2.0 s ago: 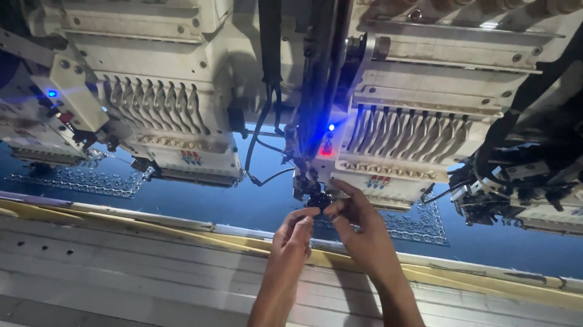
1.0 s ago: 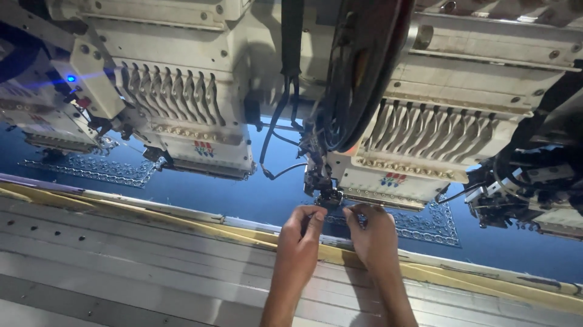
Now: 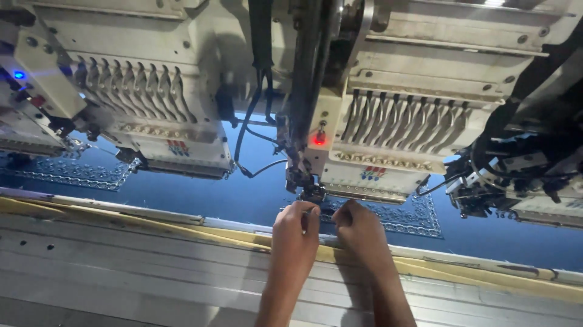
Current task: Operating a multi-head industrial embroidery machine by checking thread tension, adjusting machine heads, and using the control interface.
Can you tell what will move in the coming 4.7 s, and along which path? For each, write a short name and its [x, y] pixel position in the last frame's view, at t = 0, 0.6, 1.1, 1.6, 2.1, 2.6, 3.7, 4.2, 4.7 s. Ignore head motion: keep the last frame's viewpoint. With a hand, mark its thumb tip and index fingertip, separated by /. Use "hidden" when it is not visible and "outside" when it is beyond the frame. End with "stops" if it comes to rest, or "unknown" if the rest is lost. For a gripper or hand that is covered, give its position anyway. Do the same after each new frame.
thin embroidery thread: [326, 213] [323, 230] [304, 234] [312, 217] [327, 222] [327, 225] hidden hidden hidden
left hand: [314, 211]/[317, 211] [312, 223]/[322, 225] [303, 225]/[305, 225] [300, 202]/[310, 206] [302, 233]/[314, 244] [311, 236]/[325, 241] [273, 206]/[288, 214] [263, 207]/[281, 212] [305, 220]/[302, 238]
right hand: [342, 219]/[337, 219] [338, 242]/[329, 246] [301, 239]/[314, 259] [331, 249]/[311, 245] [347, 216]/[339, 211] [337, 207]/[335, 209] outside outside outside

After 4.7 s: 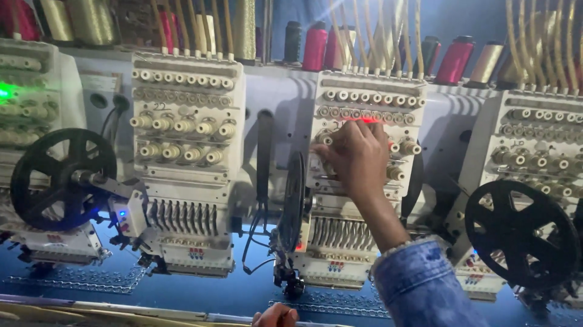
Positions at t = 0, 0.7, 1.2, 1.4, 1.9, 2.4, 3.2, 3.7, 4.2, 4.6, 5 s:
left hand: [294, 305]/[292, 322] [264, 305]/[271, 311] [290, 316]/[288, 319] [298, 309]/[301, 315] [273, 296]/[287, 304] [294, 317]/[294, 314] [271, 297]/[273, 294] [277, 303]/[290, 304] [237, 272]/[255, 286] [246, 297]/[240, 309] [198, 265]/[221, 250]
right hand: [311, 150]/[341, 145] [314, 149]/[336, 134] [314, 145]/[334, 140] [318, 149]/[334, 139] [319, 148]/[337, 144] [321, 148]/[335, 141] [322, 147]/[343, 145] [323, 150]/[335, 138] [324, 149]/[334, 139] [321, 151]/[329, 138] [322, 151]/[340, 143]

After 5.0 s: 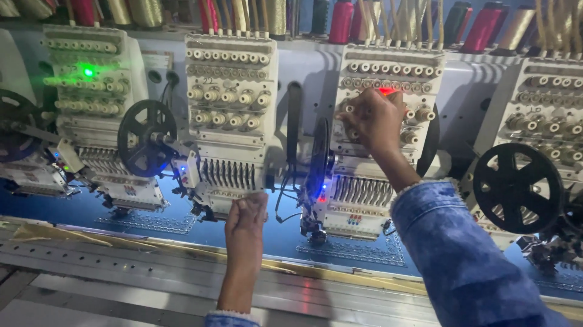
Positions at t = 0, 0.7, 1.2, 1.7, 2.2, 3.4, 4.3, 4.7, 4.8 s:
left hand: [239, 205]/[256, 196] [283, 241]/[279, 262] [279, 229]/[292, 230] [272, 233]/[278, 243] [290, 268]/[285, 272] [274, 242]/[282, 238] [307, 262]/[311, 261] [297, 259]/[301, 271] [299, 270]/[298, 277]
right hand: [341, 115]/[356, 108] [338, 115]/[350, 108] [347, 117]/[344, 107] [347, 75]/[356, 61] [346, 72]/[353, 63] [341, 114]/[353, 109] [351, 113]/[353, 101] [330, 264]/[324, 257] [322, 258]/[321, 261]

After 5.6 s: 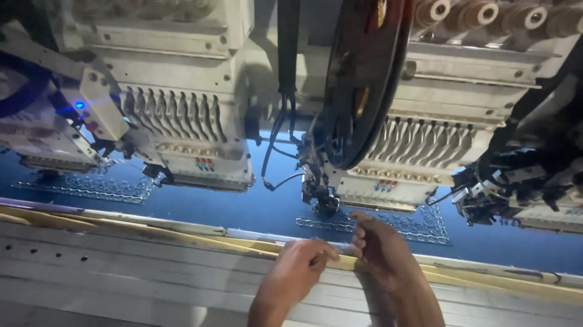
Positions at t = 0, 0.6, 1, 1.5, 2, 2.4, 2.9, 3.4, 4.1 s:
thin embroidery thread: [344, 238] [339, 236] [334, 241] [333, 232] [333, 230] [334, 229] [329, 223] [336, 229] [331, 232]
left hand: [318, 254]/[338, 259] [329, 229]/[342, 228] [334, 240]/[337, 243] [329, 229]/[328, 229] [327, 214]/[327, 252] [328, 224]/[326, 237] [315, 216]/[318, 227] [332, 222]/[333, 243] [325, 227]/[322, 237]
right hand: [359, 215]/[354, 212] [344, 280]/[338, 287] [328, 261]/[326, 233] [339, 232]/[345, 246] [341, 232]/[338, 239] [342, 232]/[337, 241] [341, 227]/[348, 242] [340, 228]/[341, 242] [336, 235]/[336, 244]

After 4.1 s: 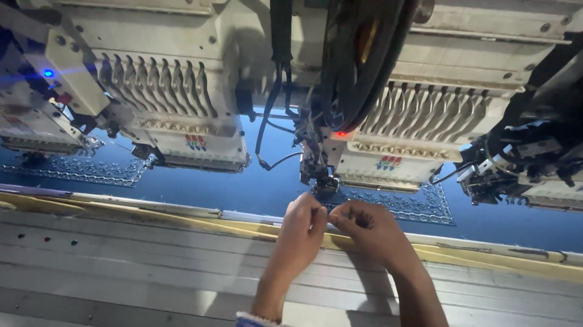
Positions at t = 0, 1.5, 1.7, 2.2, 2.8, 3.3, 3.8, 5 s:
thin embroidery thread: [328, 214] [336, 192] stops
left hand: [322, 209]/[319, 220] [331, 193]/[333, 182] [332, 192]/[333, 183] [332, 191]/[333, 183] [332, 191]/[333, 181] [332, 193]/[334, 184] [330, 195]/[335, 186] [330, 192]/[328, 179]
right hand: [333, 218]/[334, 227] [342, 191]/[344, 197] [344, 191]/[345, 199] [344, 191]/[346, 200] [342, 191]/[345, 198] [347, 190]/[348, 197] [347, 186]/[348, 198] [344, 194]/[347, 199]

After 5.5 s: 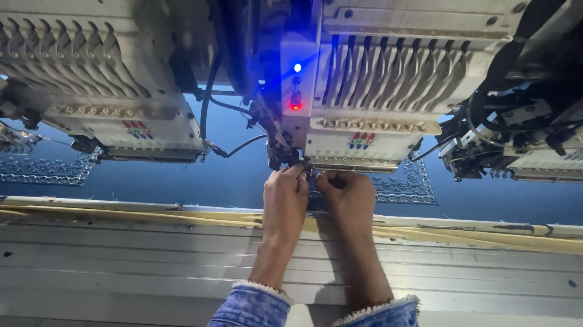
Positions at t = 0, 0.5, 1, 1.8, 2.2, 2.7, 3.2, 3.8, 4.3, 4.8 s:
thin embroidery thread: [312, 177] [313, 176] [313, 176] [313, 176] [314, 176] [314, 176] [313, 174] [315, 174] [317, 179] [296, 172]
left hand: [304, 178]/[304, 166] [304, 177]/[303, 163] [306, 176]/[303, 164] [305, 177]/[301, 164] [305, 181]/[307, 167] [305, 179]/[305, 166] [305, 175]/[305, 165] [309, 172]/[310, 167] [304, 182]/[303, 175] [273, 174]/[277, 168]
right hand: [318, 176]/[323, 183] [318, 176]/[323, 181] [318, 176]/[323, 183] [322, 175]/[324, 184] [324, 173]/[327, 183] [322, 170]/[326, 181] [321, 170]/[326, 180] [322, 169]/[326, 176] [328, 181]/[325, 177] [317, 193]/[314, 185]

